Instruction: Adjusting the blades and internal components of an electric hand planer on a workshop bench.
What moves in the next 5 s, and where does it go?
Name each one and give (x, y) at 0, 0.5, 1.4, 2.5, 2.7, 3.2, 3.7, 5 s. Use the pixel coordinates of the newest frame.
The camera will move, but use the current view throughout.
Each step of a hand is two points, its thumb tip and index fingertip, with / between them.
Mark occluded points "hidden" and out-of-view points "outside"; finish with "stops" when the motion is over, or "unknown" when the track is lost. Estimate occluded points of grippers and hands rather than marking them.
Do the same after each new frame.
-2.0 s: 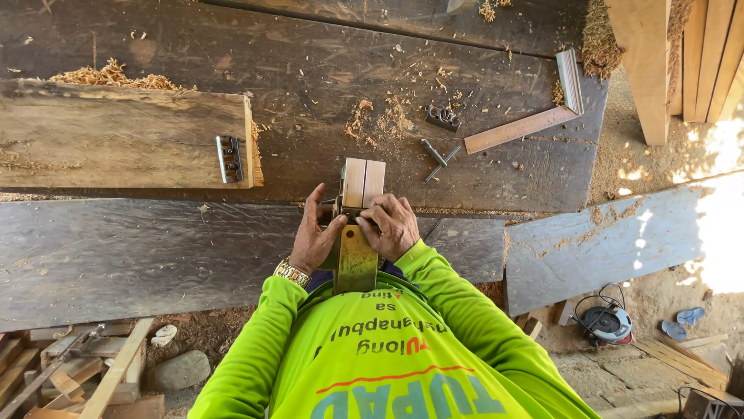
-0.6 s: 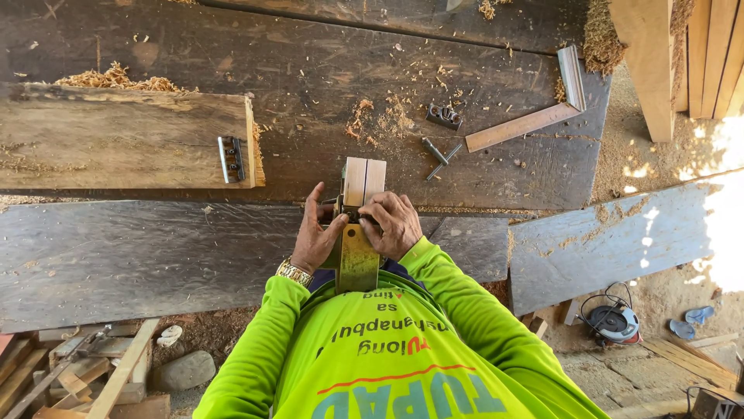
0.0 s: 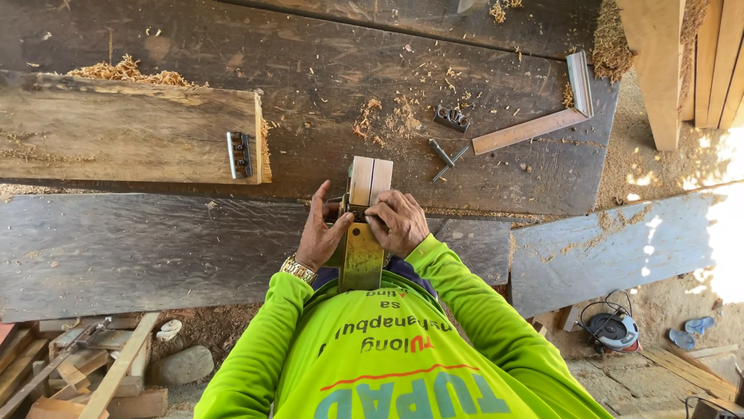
left hand: (351, 216)/(327, 181) (352, 216)/(327, 181) (350, 217)/(326, 182) (350, 216)/(326, 181) (350, 216)/(327, 180) (351, 216)/(327, 181) (352, 215)/(328, 180) (349, 213)/(337, 192)
right hand: (366, 223)/(370, 212) (366, 221)/(371, 213) (366, 221)/(374, 215) (369, 220)/(371, 212) (368, 219)/(372, 211) (370, 218)/(374, 212) (369, 216)/(373, 211) (450, 151)/(461, 157)

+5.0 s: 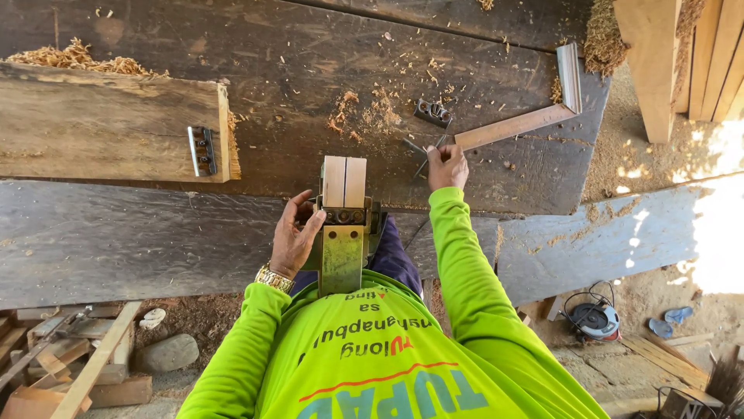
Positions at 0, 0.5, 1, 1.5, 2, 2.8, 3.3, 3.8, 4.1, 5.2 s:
metal T-handle socket wrench: (425, 154) (434, 187) (367, 228) (362, 228) (357, 222) (366, 220) (371, 233) (353, 220) (351, 221) (340, 222)
left hand: (322, 214)/(312, 192) (325, 215)/(317, 188) (327, 214)/(317, 189) (331, 217)/(318, 191) (331, 219)/(316, 194) (334, 221)/(316, 195) (336, 220)/(319, 195) (336, 220)/(318, 195) (334, 222)/(320, 195) (332, 227)/(320, 194)
right hand: (431, 150)/(443, 156) (426, 189)/(430, 183) (381, 236)/(364, 229) (377, 235)/(360, 231) (375, 235)/(364, 231) (364, 224)/(372, 216) (371, 228)/(370, 220) (368, 230)/(363, 227) (365, 231)/(366, 229) (354, 234)/(351, 226)

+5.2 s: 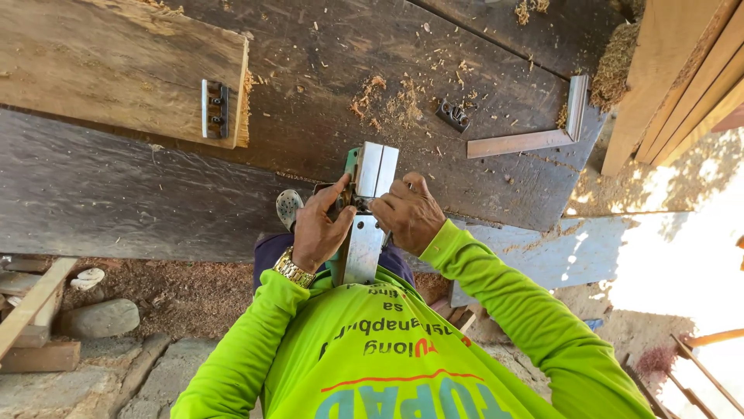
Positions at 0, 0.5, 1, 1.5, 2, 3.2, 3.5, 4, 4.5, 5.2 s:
metal T-handle socket wrench: (372, 205) (370, 203) (388, 199) (379, 209) (374, 205) (402, 211) (396, 211) (385, 206) (390, 211) (383, 205)
right hand: (379, 219)/(378, 211) (379, 217)/(371, 210) (371, 209)/(380, 204) (384, 214)/(382, 207) (384, 222)/(376, 213) (397, 212)/(400, 210) (394, 217)/(396, 211) (393, 218)/(390, 213) (394, 215)/(399, 213) (390, 218)/(390, 215)

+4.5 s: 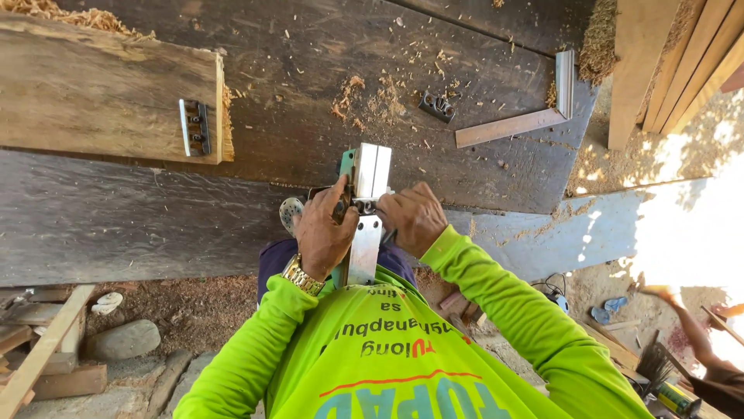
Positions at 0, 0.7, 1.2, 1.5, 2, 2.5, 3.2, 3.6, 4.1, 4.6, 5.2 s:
electric hand planer: (365, 215) (363, 214) (363, 213) (364, 215) (363, 212) (356, 213) (349, 214) (348, 215) (346, 216) stops
metal T-handle socket wrench: (377, 209) (369, 204) (367, 206) (363, 207) (388, 199) (453, 170) (451, 176) stops
left hand: (353, 211)/(342, 176) (352, 210)/(340, 176) (356, 210)/(340, 178) (354, 208)/(335, 175) (347, 208)/(330, 173) (336, 208)/(326, 176) (330, 201)/(309, 171) (330, 202)/(312, 173) (329, 199)/(307, 171) (226, 152)/(170, 163) (176, 154)/(170, 164)
right hand: (381, 214)/(386, 210) (377, 217)/(377, 214) (373, 217)/(375, 216) (375, 218)/(374, 214) (401, 206)/(395, 204) (444, 192)/(449, 169) (384, 204)/(379, 190) (382, 201)/(380, 192) stops

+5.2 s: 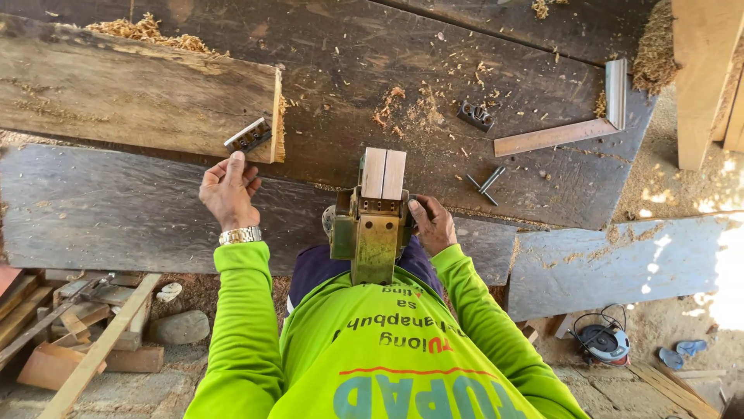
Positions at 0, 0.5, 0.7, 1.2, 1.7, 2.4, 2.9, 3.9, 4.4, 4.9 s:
planer blade with shiny edge and holder: (248, 136) (247, 136) (248, 138) (347, 208) (377, 212) (383, 206) stops
left hand: (235, 153)/(230, 162) (235, 153)/(231, 160) (236, 156)/(230, 159) (319, 217)/(315, 207) (358, 218)/(352, 212) (364, 214)/(356, 208) (363, 210)/(358, 202) (353, 216)/(361, 201) stops
right hand: (412, 202)/(411, 200) (415, 206)/(415, 202) (416, 207)/(416, 203) (410, 227)/(415, 222) (396, 230)/(401, 225) (396, 222)/(401, 221) (399, 214)/(403, 213) stops

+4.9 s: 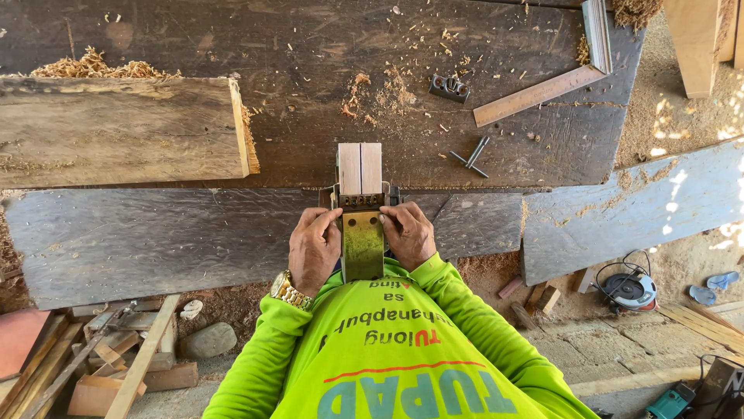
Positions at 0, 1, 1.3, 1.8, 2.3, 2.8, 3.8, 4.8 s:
dark blade clamp plate with bolts: (449, 88) (449, 88) (449, 88) (449, 88) (445, 88) (445, 89) (449, 95) (458, 162)
left hand: (332, 224)/(338, 210) (332, 223)/(338, 212) (332, 224)/(338, 212) (319, 221)/(320, 204) (315, 220)/(312, 203) (317, 218)/(312, 201) (318, 213)/(308, 190) (335, 212)/(330, 199)
right hand: (383, 218)/(384, 208) (383, 216)/(383, 208) (384, 217)/(384, 208) (465, 123)/(471, 118) (453, 94)/(456, 76) (455, 94)/(459, 87) (426, 97)/(480, 91) (454, 166)/(448, 156)

